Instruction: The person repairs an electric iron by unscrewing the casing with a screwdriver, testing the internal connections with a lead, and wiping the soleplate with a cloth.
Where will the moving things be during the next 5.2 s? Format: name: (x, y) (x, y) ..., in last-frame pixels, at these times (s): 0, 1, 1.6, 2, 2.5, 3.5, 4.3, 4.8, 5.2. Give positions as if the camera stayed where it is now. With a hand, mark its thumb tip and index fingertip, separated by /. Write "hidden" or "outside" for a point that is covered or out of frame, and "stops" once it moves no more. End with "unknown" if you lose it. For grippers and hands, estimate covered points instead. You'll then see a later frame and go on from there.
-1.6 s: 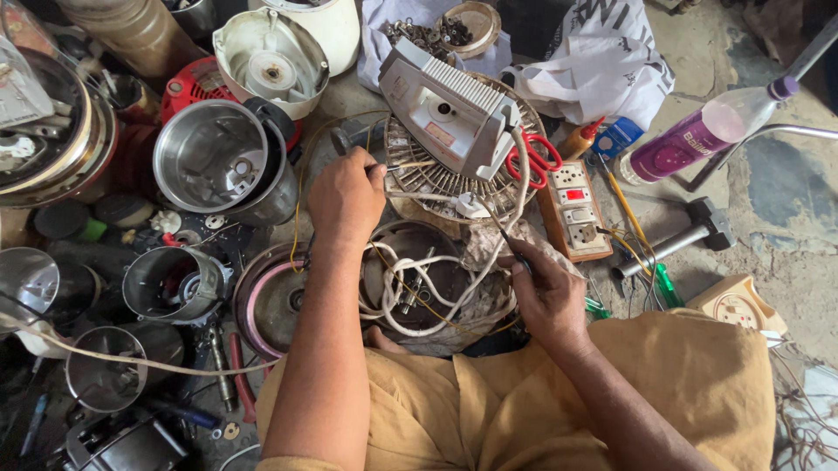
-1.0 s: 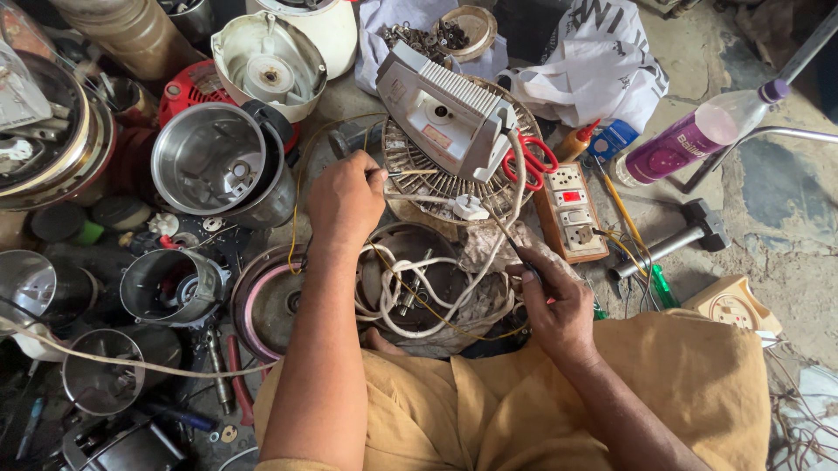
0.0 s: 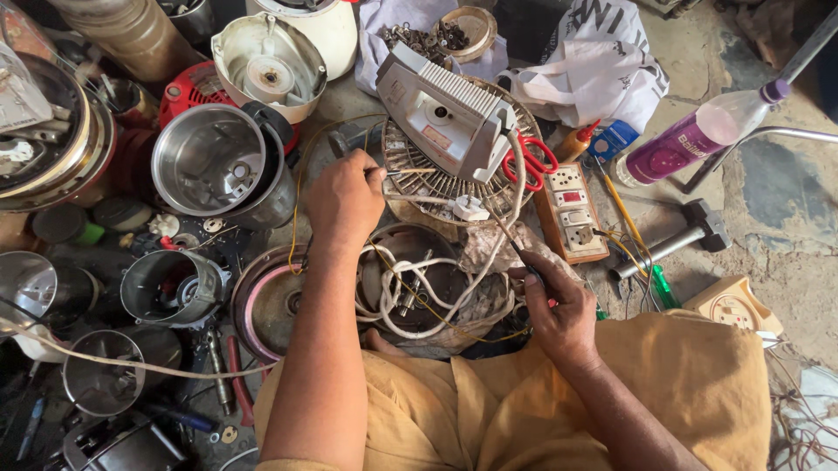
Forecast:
test probe with yellow lead: (393, 171) (395, 169) (396, 170) (394, 170) (394, 170) (395, 172) (357, 155) (319, 157) (21, 227)
test probe with yellow lead: (513, 243) (513, 244) (513, 243) (513, 245) (514, 245) (503, 242) (372, 166) (329, 162) (66, 222)
left hand: (383, 169)/(372, 171) (382, 167)/(371, 170) (383, 166)/(372, 169) (383, 166)/(373, 168) (383, 166)/(372, 169) (385, 169)/(373, 171) (371, 202)/(367, 201) (332, 194)/(326, 196) (92, 292)/(87, 273)
right hand: (532, 278)/(527, 254) (531, 276)/(525, 253) (531, 277)/(525, 254) (531, 277)/(525, 254) (532, 278)/(526, 255) (517, 268)/(512, 244) (472, 250)/(481, 223) (570, 229)/(585, 226) (518, 245)/(527, 216)

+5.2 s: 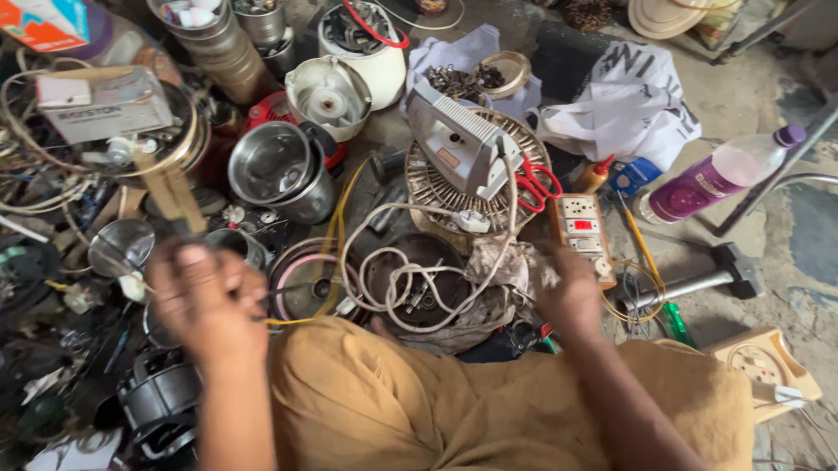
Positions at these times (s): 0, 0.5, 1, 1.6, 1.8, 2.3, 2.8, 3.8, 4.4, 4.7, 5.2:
iron's white three-pin plug and cord: (471, 221) (465, 240) outside outside (726, 393) (644, 361) (636, 363) hidden hidden (596, 352) (600, 365)
test probe with yellow lead: (160, 203) (187, 262) hidden hidden hidden hidden hidden hidden hidden hidden (286, 278)
test probe with yellow lead: (185, 203) (199, 261) hidden hidden hidden hidden hidden hidden hidden hidden hidden
small white two-pin plug: (787, 395) (787, 395) (787, 395) (787, 395) (787, 395) (757, 380) (765, 386) (760, 386) hidden hidden hidden
left hand: (192, 251)/(191, 241) (202, 296)/(198, 287) (335, 241)/(307, 206) (572, 293)/(564, 304) (695, 462)/(702, 454) (666, 437)/(682, 381) (664, 435)/(680, 383) (732, 361)/(736, 359) (718, 362)/(714, 366) (612, 227)/(643, 221) (458, 119)/(446, 125)
right hand: (538, 269)/(547, 242) (458, 255)/(475, 218) outside outside (714, 415)/(733, 377) (727, 379)/(773, 377) (736, 384)/(768, 381) (735, 379)/(767, 387) (786, 439)/(833, 453) outside (596, 389)/(584, 362)

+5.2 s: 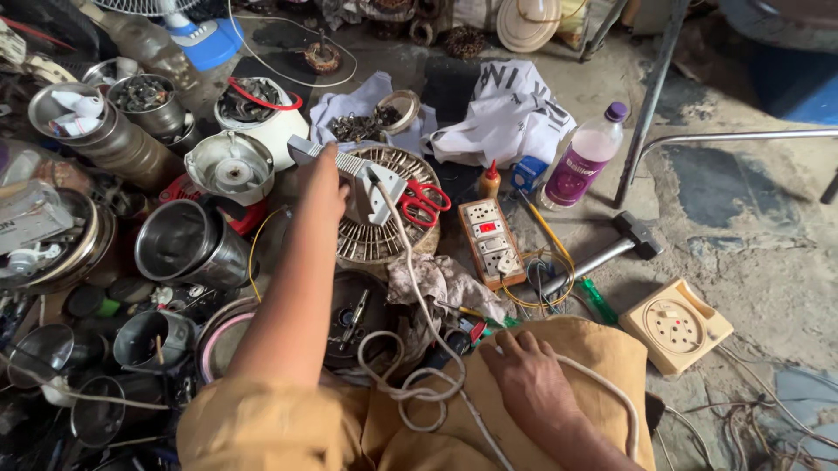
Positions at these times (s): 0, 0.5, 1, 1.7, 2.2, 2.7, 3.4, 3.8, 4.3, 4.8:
white and grey electric iron: (354, 181) (376, 153) (371, 172) (360, 191) (386, 191) (368, 183) (437, 154) (489, 167) (517, 170) (515, 178)
iron's white three-pin plug and cord: (495, 348) (740, 362) (752, 350) (694, 322) (679, 321) (678, 327) (668, 312) stops
left hand: (343, 154)/(338, 162) (358, 137)/(362, 143) (316, 155)/(353, 166) (295, 196)/(317, 194) (367, 210)/(364, 190) (281, 173)/(340, 180) (395, 165)/(415, 181) (469, 193)/(501, 176) (492, 252)/(500, 214) (478, 220)/(501, 192)
right hand: (499, 372)/(484, 348) (725, 348)/(750, 354) (753, 350)/(759, 353) (695, 324)/(705, 320) (676, 325)/(691, 317) (677, 328)/(691, 323) (607, 263)/(607, 243) (535, 180)/(519, 176) (577, 185)/(544, 184) (575, 212)/(546, 188)

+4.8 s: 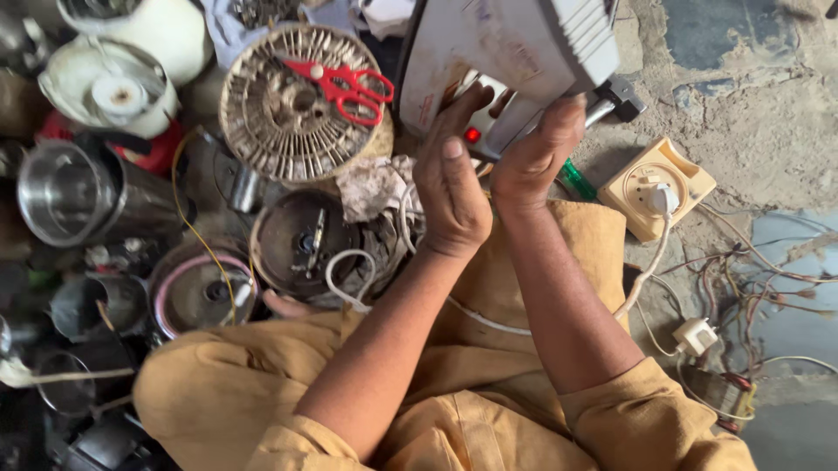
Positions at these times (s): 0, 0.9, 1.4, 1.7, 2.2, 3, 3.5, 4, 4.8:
white and grey electric iron: (498, 65) (481, 130) (479, 127) (481, 125) (477, 126) (477, 130) (499, 89) (452, 44) (428, 63)
left hand: (451, 139)/(478, 89) (441, 150)/(473, 109) (440, 150)/(469, 106) (440, 150)/(471, 106) (439, 152)/(470, 107) (440, 152)/(469, 110) (383, 160)/(420, 105) (495, 134)/(476, 104) (489, 150)/(479, 125)
right hand: (582, 110)/(537, 73) (580, 112)/(523, 96) (579, 117)/(528, 89) (584, 108)/(535, 88) (572, 108)/(525, 96) (569, 116)/(517, 100) (594, 77)/(549, 57) (528, 107)/(515, 88) (626, 225)/(657, 201)

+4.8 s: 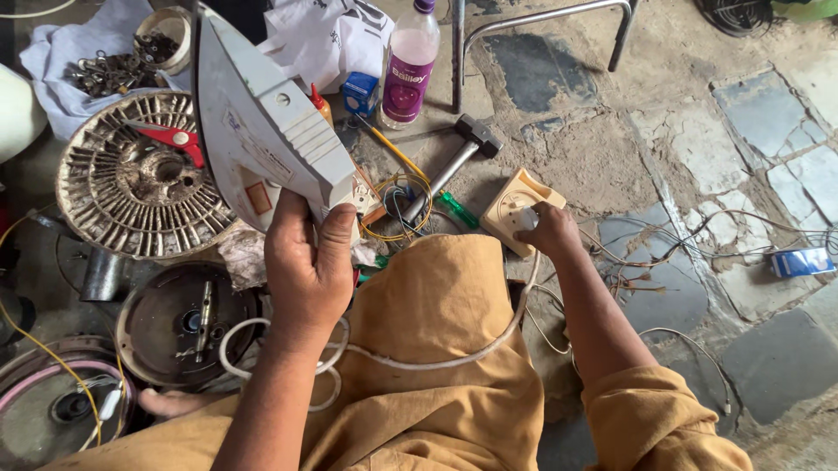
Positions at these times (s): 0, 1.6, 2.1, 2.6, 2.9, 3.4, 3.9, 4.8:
white and grey electric iron: (268, 131) (202, 248) (220, 267) (145, 319) (191, 326) (247, 303) (219, 253) (308, 209)
left hand: (348, 203)/(337, 180) (105, 336)/(203, 264) (48, 309)/(199, 296) outside/(90, 366) outside/(156, 356) (85, 312)/(221, 320) (79, 270)/(191, 260) (198, 239)/(250, 213)
right hand: (515, 238)/(534, 213) (465, 85)/(359, 50) (299, 149)/(233, 141) (657, 45)/outside (184, 310)/(175, 122) (252, 246)/(229, 121) (330, 267)/(291, 235) (327, 189)/(311, 187)

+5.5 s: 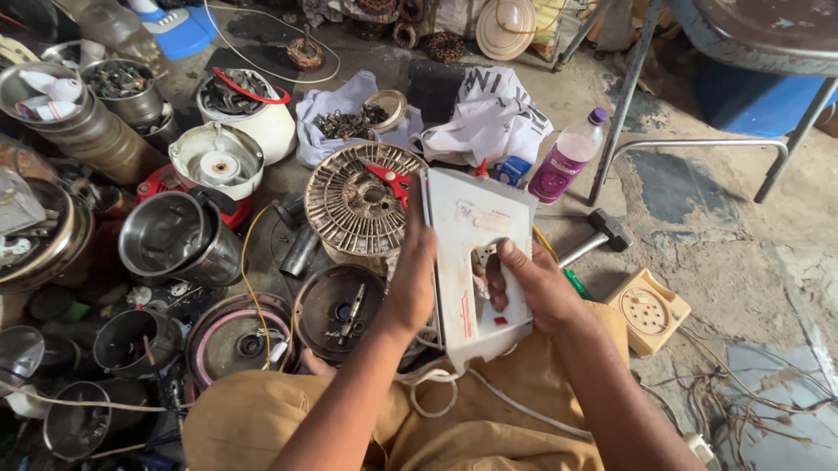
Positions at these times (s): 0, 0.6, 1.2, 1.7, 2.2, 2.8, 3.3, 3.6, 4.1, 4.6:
white and grey electric iron: (478, 262) (463, 240) (429, 222) (427, 224) (378, 228) (303, 247) (333, 234) (308, 247) (313, 239) (323, 234)
stained cloth rag: (465, 285) (465, 285) (465, 285) (465, 285) (465, 285) (450, 272) (321, 286) (328, 296) (326, 309) (333, 306)
left hand: (429, 228)/(417, 170) (411, 235)/(448, 222) (368, 228)/(405, 213) (387, 232)/(402, 225) (325, 231)/(361, 210) (232, 249)/(272, 216) (272, 238)/(336, 212) (234, 253)/(303, 213) (234, 245)/(296, 207) (246, 237)/(302, 207)
right hand: (505, 244)/(492, 258) (494, 220)/(485, 226) (438, 155)/(440, 201) (438, 169)/(441, 198) (447, 181)/(453, 198) (504, 239)/(500, 233) (352, 326)/(339, 287) (369, 312)/(357, 291) (372, 327)/(345, 304) (361, 331)/(342, 310)

